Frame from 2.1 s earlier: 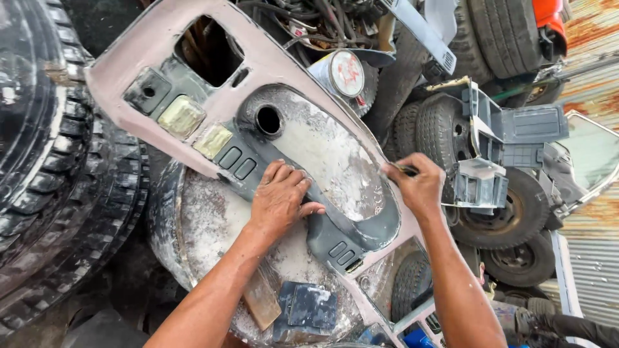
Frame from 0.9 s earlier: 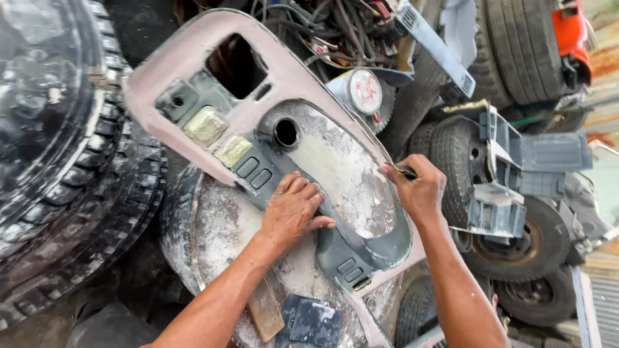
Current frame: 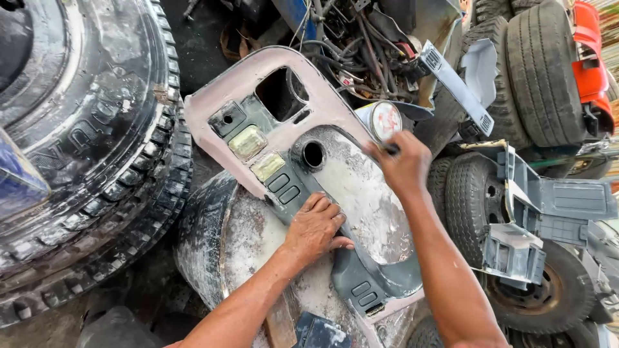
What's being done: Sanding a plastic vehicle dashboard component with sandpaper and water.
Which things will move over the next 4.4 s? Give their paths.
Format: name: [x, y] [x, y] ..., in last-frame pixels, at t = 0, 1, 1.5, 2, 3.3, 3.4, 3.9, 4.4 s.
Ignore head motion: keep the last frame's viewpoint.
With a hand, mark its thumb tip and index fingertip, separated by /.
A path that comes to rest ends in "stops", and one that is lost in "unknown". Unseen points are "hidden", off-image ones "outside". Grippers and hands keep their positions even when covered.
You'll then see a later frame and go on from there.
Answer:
pink and grey dashboard panel: [353, 264] [389, 269] [396, 277] [396, 277] [396, 277] [396, 277] [377, 284] [380, 288]
folded black sandpaper: [389, 149] [254, 55] hidden hidden [425, 295] [429, 296] [475, 343] [472, 327]
left hand: [349, 246]/[337, 217] [342, 251]/[353, 245] [308, 240]/[322, 229] [290, 212]/[295, 202] [429, 286]/[430, 281] [425, 284]/[428, 277] [385, 266]/[375, 260] [378, 271]/[368, 269]
right hand: [358, 141]/[384, 145] [233, 29]/[262, 19] unknown

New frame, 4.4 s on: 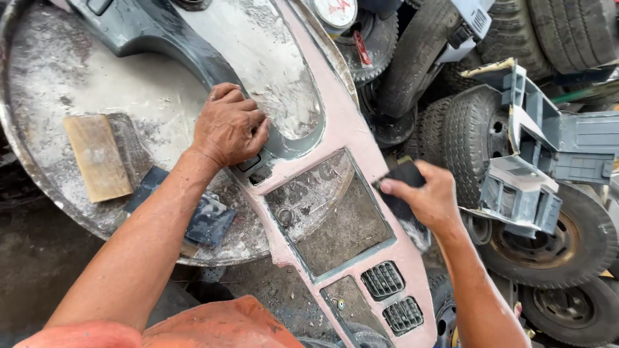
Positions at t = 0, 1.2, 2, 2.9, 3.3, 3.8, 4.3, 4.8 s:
pink and grey dashboard panel: [250, 124] [246, 127] [237, 131] [239, 140] [239, 140] [239, 140] [242, 124] [243, 130]
folded black sandpaper: [403, 193] [390, 163] [368, 180] [377, 176] [390, 181] [406, 216] [403, 199] [390, 177]
left hand: [263, 117]/[251, 119] [261, 124]/[253, 126] [259, 127]/[253, 127] [314, 151]/[316, 142] [363, 186]/[361, 172] [317, 158]/[313, 142] [247, 115]/[240, 120] [255, 120]/[248, 122]
right hand: [381, 182]/[395, 177] [371, 154]/[384, 151] [362, 189]/[365, 174] [358, 199]/[362, 177] [375, 194]/[431, 169] [390, 199]/[396, 194] [382, 179]/[394, 177] [364, 152]/[380, 150]

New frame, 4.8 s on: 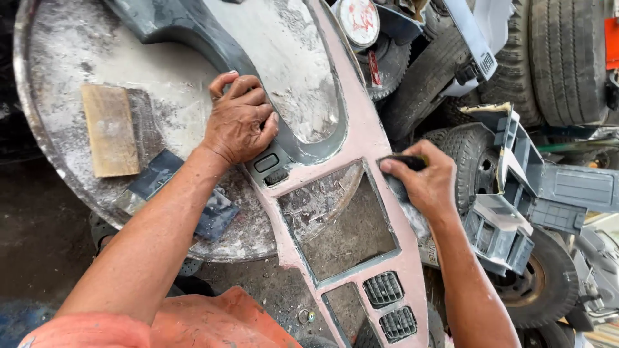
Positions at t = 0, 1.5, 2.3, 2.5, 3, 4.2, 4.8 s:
pink and grey dashboard panel: [263, 124] [258, 113] [267, 124] [278, 131] [271, 122] [256, 126] [258, 127]
folded black sandpaper: [404, 182] [415, 214] [419, 236] [411, 213] [429, 223] [377, 127] [358, 82]
right hand: [380, 155]/[395, 155] [393, 193]/[408, 191] [399, 217]/[417, 218] [398, 198]/[419, 202] [409, 203]/[425, 205] [356, 88]/[374, 92] [346, 62]/[369, 70]

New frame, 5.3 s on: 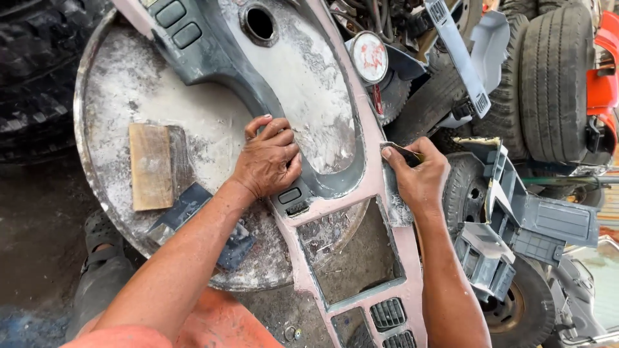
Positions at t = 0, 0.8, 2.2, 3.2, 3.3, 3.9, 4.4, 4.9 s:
pink and grey dashboard panel: [292, 162] [292, 162] [292, 157] [288, 157] [287, 151] [288, 151] [286, 156] [280, 138]
folded black sandpaper: [398, 174] [389, 156] [386, 196] [343, 217] [344, 213] [361, 203] [324, 206] [317, 191]
left hand: [298, 156]/[291, 155] [295, 158]/[290, 155] [296, 156]/[290, 153] [296, 151]/[289, 151] [296, 151]/[289, 150] [295, 149]/[289, 148] [294, 148]/[288, 148] [293, 145]/[286, 142]
right hand: [383, 137]/[398, 146] [365, 134]/[388, 134] [374, 200]/[394, 191] [323, 209]/[328, 201] [329, 208]/[335, 200] [336, 206]/[353, 200] [307, 201]/[328, 191] [310, 196]/[327, 179]

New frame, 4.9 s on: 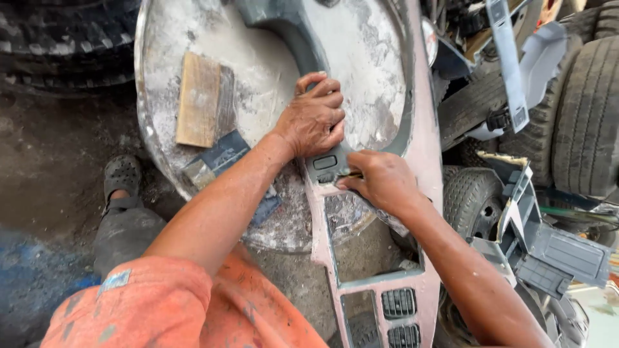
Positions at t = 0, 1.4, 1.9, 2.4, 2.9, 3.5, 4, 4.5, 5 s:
pink and grey dashboard panel: [329, 126] [330, 136] [329, 136] [339, 142] [358, 121] [352, 119] [356, 115] stops
folded black sandpaper: [358, 182] [351, 193] [392, 205] [420, 237] [439, 204] [405, 157] [409, 146] [422, 146] [430, 150]
left hand: [340, 134]/[333, 130] [342, 134]/[332, 134] [343, 133]/[333, 133] [348, 135]/[342, 133] [368, 128]/[359, 122] [374, 130]/[359, 127] [368, 123]/[356, 120] stops
right hand: [351, 186]/[370, 172] [340, 192]/[363, 182] [371, 181]/[394, 187] [420, 205]/[424, 213] [432, 204]/[446, 198] [383, 159]/[434, 162] [381, 150]/[432, 152] [402, 145]/[429, 149] [415, 157]/[435, 149]

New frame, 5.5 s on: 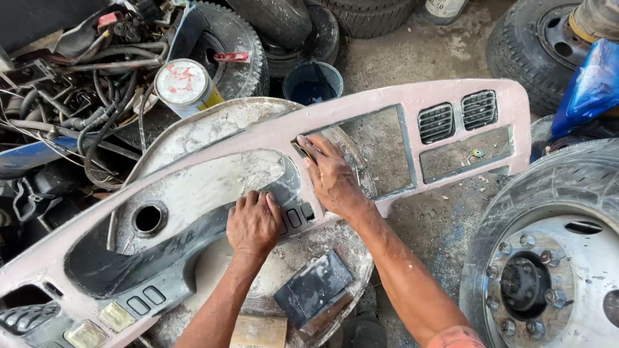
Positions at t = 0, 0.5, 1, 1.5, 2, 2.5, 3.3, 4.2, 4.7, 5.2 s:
folded black sandpaper: [303, 148] [301, 150] [304, 162] [316, 179] [310, 160] [310, 162] [319, 177] [309, 187] [304, 176] [308, 187]
right hand: [311, 168]/[304, 144] [311, 170]/[306, 147] [312, 173]/[307, 150] [318, 188]/[314, 164] [318, 174]/[314, 154] [315, 183]/[315, 158] [321, 199]/[323, 186] [323, 209]/[312, 177] [317, 198]/[308, 166] [315, 196]/[304, 164]

